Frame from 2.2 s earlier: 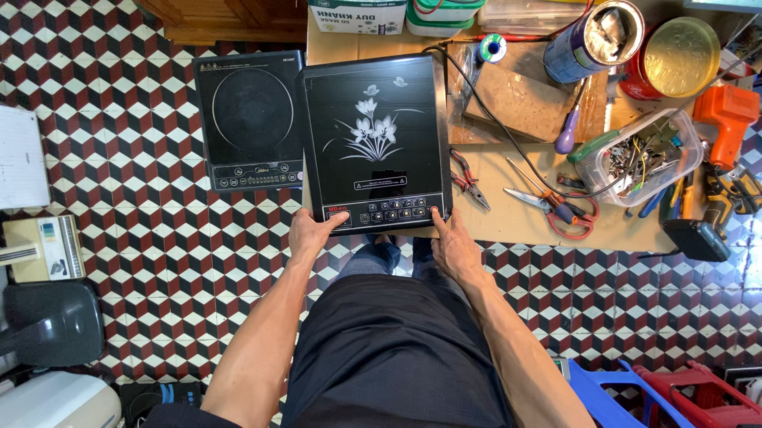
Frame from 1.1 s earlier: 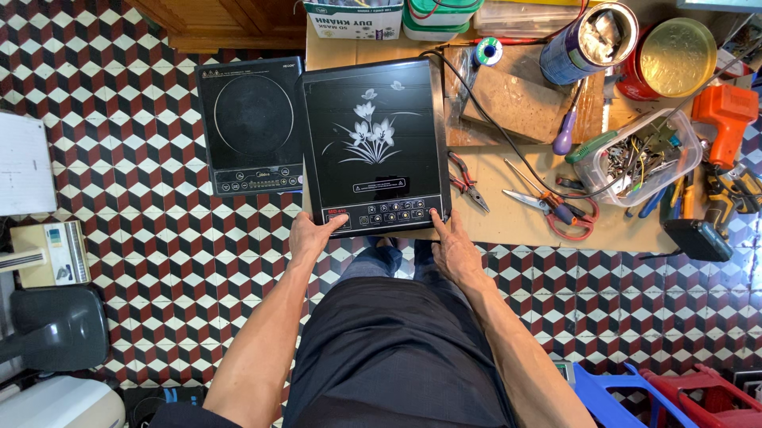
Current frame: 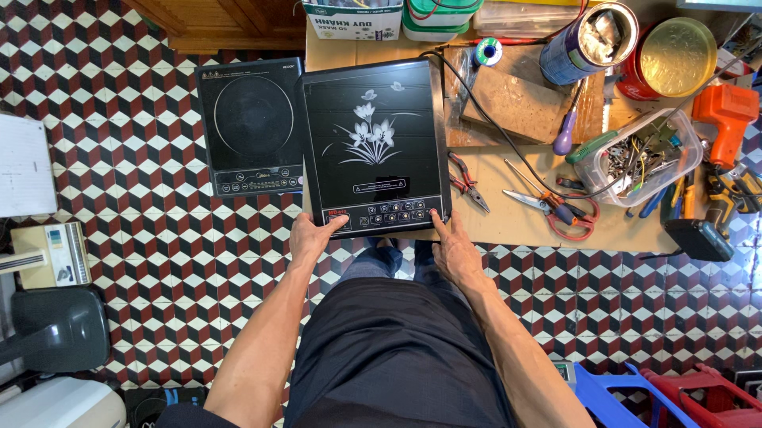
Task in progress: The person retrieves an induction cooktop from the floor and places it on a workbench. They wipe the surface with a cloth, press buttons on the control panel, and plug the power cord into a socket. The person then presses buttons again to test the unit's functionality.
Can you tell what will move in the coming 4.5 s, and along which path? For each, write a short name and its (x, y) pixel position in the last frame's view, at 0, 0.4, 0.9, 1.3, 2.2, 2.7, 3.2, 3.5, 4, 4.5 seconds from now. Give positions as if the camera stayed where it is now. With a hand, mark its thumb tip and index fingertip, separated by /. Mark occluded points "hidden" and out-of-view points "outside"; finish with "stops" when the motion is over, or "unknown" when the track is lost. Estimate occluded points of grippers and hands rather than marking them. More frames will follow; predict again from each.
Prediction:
black power cord with plug: (550, 189) (550, 189) (550, 189) (550, 189) (550, 189) (550, 189) (550, 189) (594, 185) (696, 87) (666, 78)
left hand: (348, 219)/(318, 223) (347, 219)/(317, 224) (347, 219)/(320, 223) (348, 218)/(319, 221) (347, 220)/(319, 223) (349, 216)/(318, 220) (396, 192)/(378, 171) (425, 162)/(423, 159) (705, 23)/outside outside
right hand: (436, 246)/(435, 210) (436, 247)/(435, 210) (436, 246)/(435, 210) (437, 245)/(436, 209) (437, 247)/(435, 210) (436, 242)/(435, 210) (488, 236)/(492, 243) (605, 197)/(594, 201) outside outside

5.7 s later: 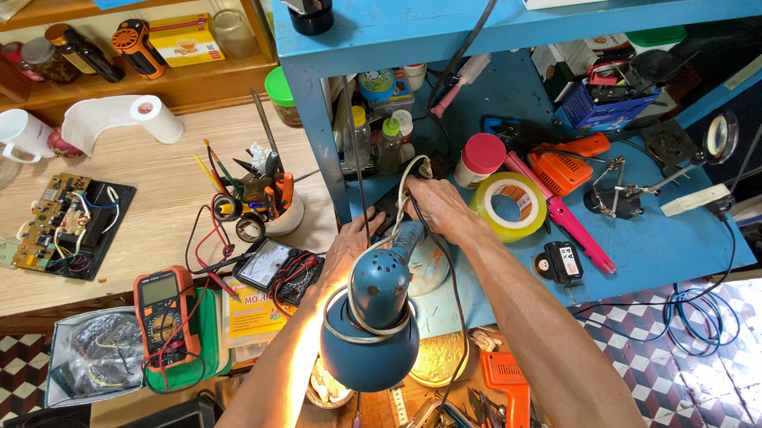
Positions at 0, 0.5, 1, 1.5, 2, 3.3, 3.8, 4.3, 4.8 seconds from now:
open blue and white tin can: (327, 388) (327, 388) (327, 388) (327, 388) (327, 388) (327, 388) (327, 388) (349, 351) (475, 359)
black power cord with plug: (462, 327) (460, 323) (467, 320) (476, 308) (481, 321) outside outside stops
left hand: (391, 249)/(381, 214) (389, 249)/(383, 213) (387, 250)/(383, 215) (386, 246)/(383, 213) (390, 248)/(389, 208) outside outside outside/(301, 427) outside/(333, 427)
right hand: (408, 203)/(412, 195) (410, 204)/(400, 193) (399, 201)/(402, 194) (405, 197)/(422, 193) (426, 192)/(456, 183) outside (380, 368)/(386, 357) (370, 346)/(370, 336) (513, 367)/(504, 365)

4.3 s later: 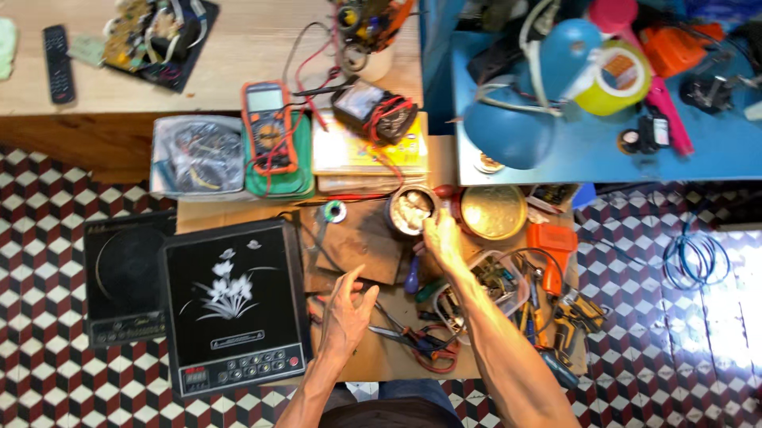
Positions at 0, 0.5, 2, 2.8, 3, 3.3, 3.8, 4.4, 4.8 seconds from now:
open blue and white tin can: (412, 212) (553, 215) hidden (572, 120) stops
orange soldering gun: (552, 247) (552, 247) (552, 247) (552, 247) (552, 247) (552, 247) (552, 247) (552, 247) (577, 241)
clear plastic tub of small parts: (486, 295) (486, 295) (486, 295) (486, 295) (486, 295) (487, 313) (497, 310) (491, 288) (491, 288)
black power cord with plug: (399, 327) (399, 327) (399, 327) (401, 338) (411, 354) (419, 343) (431, 332) (425, 304) (425, 304)
left hand: (374, 291)/(359, 268) (392, 299)/(381, 277) (344, 318)/(322, 306) (351, 341)/(342, 331) (372, 345)/(368, 338) (419, 333)/(415, 316) (423, 341)/(415, 321) (414, 337)/(390, 333) (435, 343)/(399, 330)
right hand: (426, 215)/(424, 209) (568, 237)/(556, 238) (367, 223)/(380, 196) (444, 301)/(451, 297) (523, 355)/(518, 357) (476, 349)/(474, 345) (512, 338)/(511, 332) (562, 323)/(563, 315) (562, 254)/(568, 253)

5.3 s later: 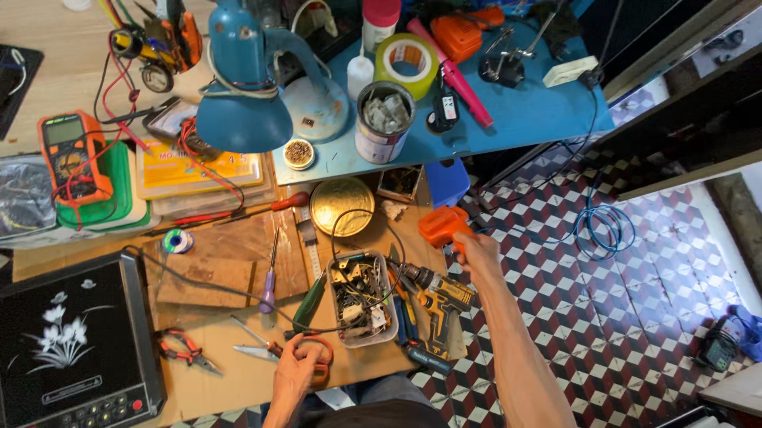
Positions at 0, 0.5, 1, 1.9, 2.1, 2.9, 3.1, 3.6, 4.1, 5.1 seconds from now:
orange soldering gun: (446, 229) (547, 138) (520, 127) stops
red-handled scissors and screwdriver bunch: (286, 357) (286, 357) (278, 352) (264, 352) (257, 369) (196, 389) (159, 373) (198, 352) (239, 314) (261, 338)
green-handled tool: (310, 303) (310, 303) (310, 303) (310, 303) (310, 303) (310, 303) (310, 303) (305, 313) (261, 310) (273, 358)
small black-handled tool: (299, 329) (299, 329) (299, 329) (299, 329) (295, 329) (293, 353) (326, 295) (326, 286) (282, 303) (288, 346)
left hand: (322, 342)/(303, 330) (338, 327)/(320, 314) (281, 347)/(264, 352) (271, 341)/(271, 355) (257, 362)/(258, 368) (187, 393)/(195, 392) (152, 380)/(158, 376) (197, 352)/(198, 350) (241, 303)/(260, 297) (260, 322)/(273, 325)
right hand: (454, 231)/(455, 237) (564, 148)/(551, 148) (496, 195)/(507, 187) (299, 369)/(295, 343) (288, 355)/(284, 341) (284, 356)/(285, 341) (300, 306)/(313, 308) (301, 289)/(321, 284) (249, 323)/(263, 302) (359, 295)/(369, 271)

